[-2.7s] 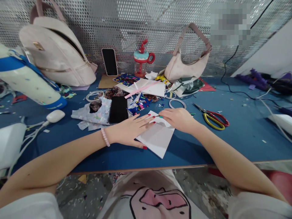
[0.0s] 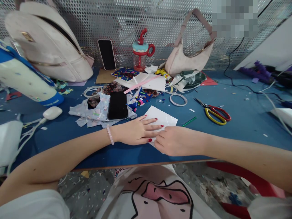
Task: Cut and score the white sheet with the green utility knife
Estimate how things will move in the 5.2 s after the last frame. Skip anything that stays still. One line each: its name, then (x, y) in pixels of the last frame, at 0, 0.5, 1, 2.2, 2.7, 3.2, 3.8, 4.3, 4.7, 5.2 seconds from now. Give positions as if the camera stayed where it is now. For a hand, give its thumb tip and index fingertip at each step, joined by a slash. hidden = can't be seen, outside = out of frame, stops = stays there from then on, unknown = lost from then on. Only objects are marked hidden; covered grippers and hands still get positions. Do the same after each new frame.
green utility knife: (187, 123) (187, 122) (188, 123) (211, 135) (216, 141) (220, 137) (191, 126) (188, 123) stops
right hand: (159, 144)/(160, 144) (161, 142)/(162, 143) (163, 140)/(164, 143) (180, 144)/(174, 147) (183, 147)/(179, 150) (183, 144)/(180, 149) (162, 139)/(162, 143) (159, 138)/(159, 141) stops

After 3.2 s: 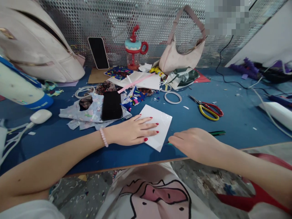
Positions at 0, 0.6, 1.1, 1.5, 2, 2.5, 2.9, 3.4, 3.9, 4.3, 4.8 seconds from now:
green utility knife: (213, 134) (185, 124) (182, 122) (184, 122) (183, 122) (185, 123) (191, 123) (205, 128) (209, 135) (214, 136) (207, 151)
right hand: (178, 142)/(176, 147) (157, 138)/(158, 142) (155, 138)/(155, 140) (155, 138)/(155, 140) (154, 140)/(154, 140) (157, 138)/(158, 141) (164, 136)/(163, 140) (174, 137)/(171, 142) (178, 140)/(175, 144) (181, 140)/(179, 145) (174, 156)/(173, 160)

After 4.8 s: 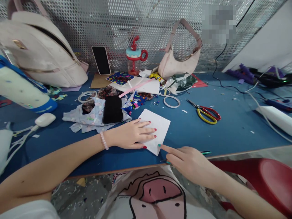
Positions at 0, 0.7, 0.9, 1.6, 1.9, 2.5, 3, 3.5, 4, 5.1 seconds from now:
green utility knife: (203, 153) (197, 155) (198, 155) (201, 156) (200, 156) (198, 156) (199, 155) (199, 156) (199, 155) (200, 146)
left hand: (145, 146)/(155, 139) (158, 145)/(155, 146) (156, 144)/(151, 145) (137, 115)/(143, 113) (141, 126)/(147, 124) (143, 130)/(143, 128) (142, 130)/(143, 128) (142, 130)/(144, 128) (142, 129)/(143, 128) (143, 127)/(152, 123)
right hand: (172, 159)/(171, 163) (162, 146)/(159, 150) (164, 145)/(160, 149) (170, 143)/(165, 144) (167, 143)/(163, 144) (166, 144)/(162, 144) (165, 144)/(162, 144) (165, 144)/(162, 144) (166, 144)/(162, 144) (164, 141)/(160, 141)

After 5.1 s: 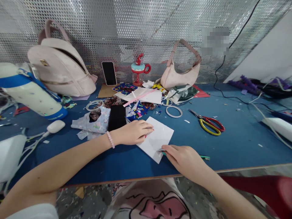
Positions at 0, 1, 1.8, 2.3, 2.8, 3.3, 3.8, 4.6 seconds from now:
green utility knife: (203, 158) (193, 127) (188, 128) stops
left hand: (146, 136)/(154, 132) (147, 129)/(147, 129) (142, 121)/(147, 118) (147, 125)/(152, 121) (150, 133)/(152, 122) (148, 129)/(149, 124) (147, 129)/(150, 123) (147, 127)/(147, 126)
right hand: (167, 151)/(162, 151) (161, 133)/(157, 133) (160, 132)/(154, 128) (160, 133)/(155, 130) stops

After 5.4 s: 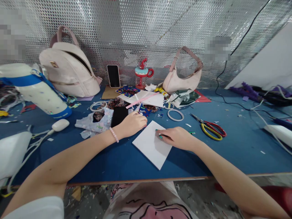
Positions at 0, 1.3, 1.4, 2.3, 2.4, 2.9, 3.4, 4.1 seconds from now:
left hand: (146, 125)/(144, 126) (148, 130)/(152, 127) (148, 130)/(153, 127) (147, 129)/(150, 128) (147, 129)/(151, 128) (149, 130)/(150, 131) stops

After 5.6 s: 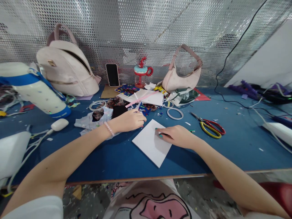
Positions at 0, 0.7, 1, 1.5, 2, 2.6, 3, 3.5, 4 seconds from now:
white sheet: (154, 142) (154, 142) (154, 142) (155, 141) (164, 133) (163, 129) (168, 114) stops
green utility knife: (191, 131) (191, 131) (193, 131) (171, 127) (173, 122) (179, 118) (194, 109) stops
left hand: (143, 126)/(141, 126) (141, 126)/(141, 129) (141, 125)/(141, 129) (136, 145)/(146, 127) (141, 133)/(148, 123) (144, 129)/(149, 118) (149, 119)/(151, 110) (154, 128)/(155, 128) (154, 129)/(156, 129)
right hand: (162, 135)/(156, 132) (163, 135)/(157, 132) (163, 134)/(158, 133) (167, 128)/(168, 126) (170, 123)/(170, 123) (173, 118)/(174, 116) (187, 109)/(191, 105) stops

